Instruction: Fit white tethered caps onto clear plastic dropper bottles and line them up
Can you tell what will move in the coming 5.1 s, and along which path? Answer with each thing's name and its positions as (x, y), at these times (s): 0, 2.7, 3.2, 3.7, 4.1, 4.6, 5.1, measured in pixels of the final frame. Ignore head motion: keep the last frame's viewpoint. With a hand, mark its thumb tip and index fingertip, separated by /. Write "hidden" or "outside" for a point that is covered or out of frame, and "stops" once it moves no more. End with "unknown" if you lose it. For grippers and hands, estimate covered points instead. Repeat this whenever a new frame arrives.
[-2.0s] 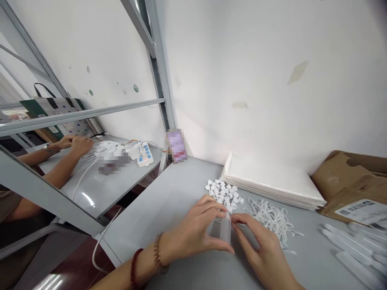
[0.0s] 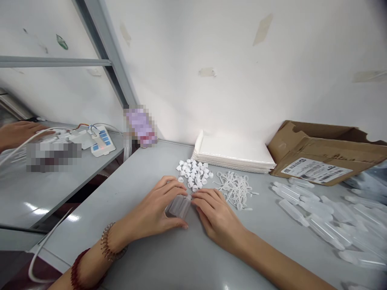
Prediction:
clear plastic dropper bottle: (362, 259) (362, 259) (353, 264) (344, 269) (277, 213) (262, 199) (273, 188)
white plastic cap tether: hidden (237, 191) (237, 194) (238, 199) (255, 205) (242, 197) (281, 175)
left hand: (187, 224)/(188, 198) (244, 199)/(245, 203) (245, 203)/(241, 212) (243, 197)/(246, 203) (253, 206)/(254, 208) (254, 201)/(254, 198) (249, 203)/(252, 177)
right hand: (200, 206)/(190, 205) (362, 237)/(353, 226) unknown

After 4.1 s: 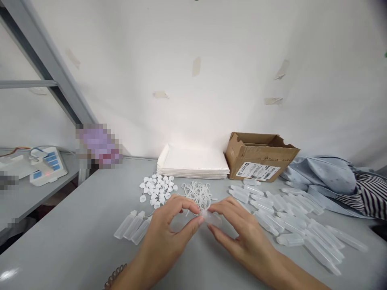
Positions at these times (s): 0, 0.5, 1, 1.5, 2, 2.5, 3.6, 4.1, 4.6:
clear plastic dropper bottle: (212, 217) (201, 207) (206, 197) (186, 203) (159, 250) (152, 246) (148, 237) (151, 232) (146, 234)
white plastic cap tether: (200, 213) (190, 205) (216, 181) (196, 186) (180, 205) (170, 218) hidden hidden hidden
left hand: (199, 215)/(199, 216) (200, 210)/(201, 206) (198, 212)/(198, 187) (193, 211)/(190, 190) (152, 260)/(167, 229) (146, 257)/(162, 228) (122, 213)/(124, 210) (130, 211)/(133, 206) (122, 208)/(131, 209)
right hand: (213, 223)/(208, 213) (207, 215)/(203, 206) (208, 203)/(206, 193) (190, 205)/(190, 196) (174, 245)/(174, 249) (169, 236)/(165, 241) (151, 254)/(153, 233) (147, 251)/(154, 223) (140, 257)/(151, 221)

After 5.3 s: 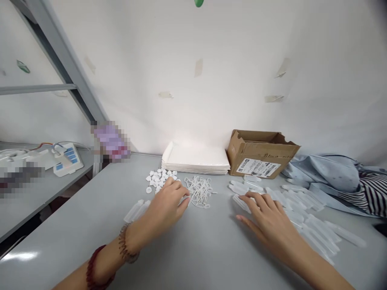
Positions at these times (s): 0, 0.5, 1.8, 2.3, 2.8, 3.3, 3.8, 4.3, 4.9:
clear plastic dropper bottle: (242, 204) (242, 203) (227, 212) (255, 207) (246, 220) (242, 224) (242, 223) (238, 233) (236, 234)
white plastic cap tether: (189, 197) hidden (206, 205) (208, 205) (226, 210) (229, 215) (228, 218) (226, 222) (221, 221)
left hand: (186, 196)/(188, 202) (191, 195)/(191, 205) (204, 204)/(207, 210) (203, 202)/(206, 210) (213, 215)/(221, 220) (215, 220)/(225, 223) (214, 218)/(225, 219) (218, 224)/(229, 226) (217, 224)/(216, 238)
right hand: (241, 213)/(241, 199) (249, 208)/(237, 204) (229, 222)/(231, 196) (253, 212)/(249, 192) (248, 220)/(256, 224) (246, 225)/(241, 205) (242, 223)/(237, 214) (237, 228)/(233, 222) (232, 235)/(226, 221)

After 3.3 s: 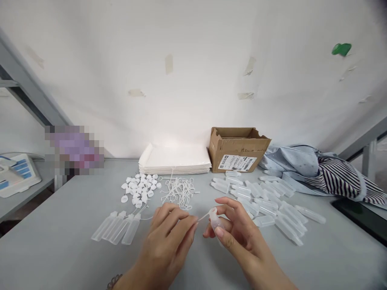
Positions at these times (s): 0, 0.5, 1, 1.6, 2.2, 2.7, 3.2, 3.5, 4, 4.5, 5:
clear plastic dropper bottle: (216, 223) (218, 221) (213, 233) (211, 235) (209, 238) (206, 238) (178, 261) (140, 261) (138, 241) (138, 231) (138, 233)
white plastic cap tether: (205, 215) (201, 219) (200, 225) (196, 225) (181, 258) (211, 212) hidden (127, 276) (138, 237) hidden hidden
left hand: (190, 222)/(200, 225) (189, 221)/(200, 220) (194, 226)/(204, 226) (193, 227)/(192, 242) (199, 237)/(194, 260) (208, 259)/(202, 215) (181, 259)/(175, 235) (146, 259)/(146, 239) (138, 256)/(148, 225) (137, 250)/(144, 221) (139, 256)/(146, 221)
right hand: (218, 223)/(215, 203) (217, 221)/(213, 213) (210, 227)/(209, 222) (207, 236)/(202, 221) (210, 242)/(198, 231) (207, 222)/(197, 232) (181, 251)/(175, 237) outside/(148, 238) (164, 230)/(161, 237) (152, 220)/(148, 226) (153, 221)/(148, 226)

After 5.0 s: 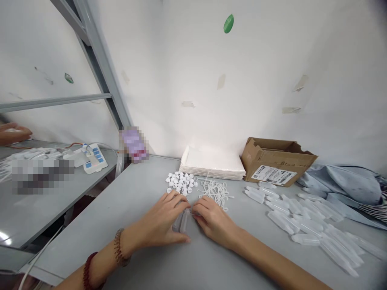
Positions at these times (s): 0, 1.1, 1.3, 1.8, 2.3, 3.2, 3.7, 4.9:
clear plastic dropper bottle: (254, 197) (255, 197) (254, 196) (255, 206) (251, 222) (253, 221) (255, 227) (214, 228)
white plastic cap tether: hidden (213, 170) (219, 170) (234, 196) (240, 210) (239, 215) (263, 206) (221, 214)
left hand: (186, 239)/(191, 212) (218, 171)/(214, 170) (223, 171)/(221, 176) (228, 192)/(226, 197) (246, 220)/(242, 229) (234, 217)/(236, 223) (255, 245)/(246, 214) (208, 236)/(217, 218)
right hand: (196, 213)/(192, 217) (265, 198)/(252, 195) (257, 195)/(248, 193) (251, 207)/(246, 197) (253, 227)/(248, 212) (251, 227)/(247, 207) (254, 217)/(245, 220) (225, 218)/(219, 223)

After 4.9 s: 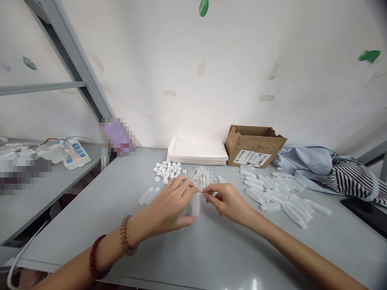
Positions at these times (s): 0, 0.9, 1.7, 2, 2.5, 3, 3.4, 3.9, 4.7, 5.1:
clear plastic dropper bottle: (196, 205) (175, 207) (177, 204) (178, 208) (178, 208) (178, 208) (178, 208) hidden hidden hidden
clear plastic dropper bottle: (223, 180) (223, 180) (223, 180) (222, 181) (224, 182) (229, 187) (232, 187) (223, 199) stops
white plastic cap tether: (204, 193) (184, 196) (184, 194) (193, 198) (193, 198) (193, 198) (193, 198) hidden hidden hidden
white plastic cap tether: hidden hidden hidden hidden hidden (213, 181) (205, 176) (214, 206) (228, 200) (234, 183)
left hand: (192, 212)/(200, 196) (173, 213)/(177, 202) (172, 214)/(180, 198) (169, 219)/(181, 190) (192, 187)/(198, 185) (215, 185)/(213, 188) (210, 169)/(207, 177) (220, 192)/(215, 196) (225, 192)/(213, 198) (222, 195)/(222, 187)
right hand: (207, 196)/(203, 201) (192, 200)/(187, 198) (190, 201)/(185, 202) (220, 182)/(213, 182) (225, 191)/(219, 190) (235, 188)/(227, 186) (232, 192)/(227, 185) (222, 201)/(217, 193) (220, 202)/(213, 193) (228, 193)/(220, 191)

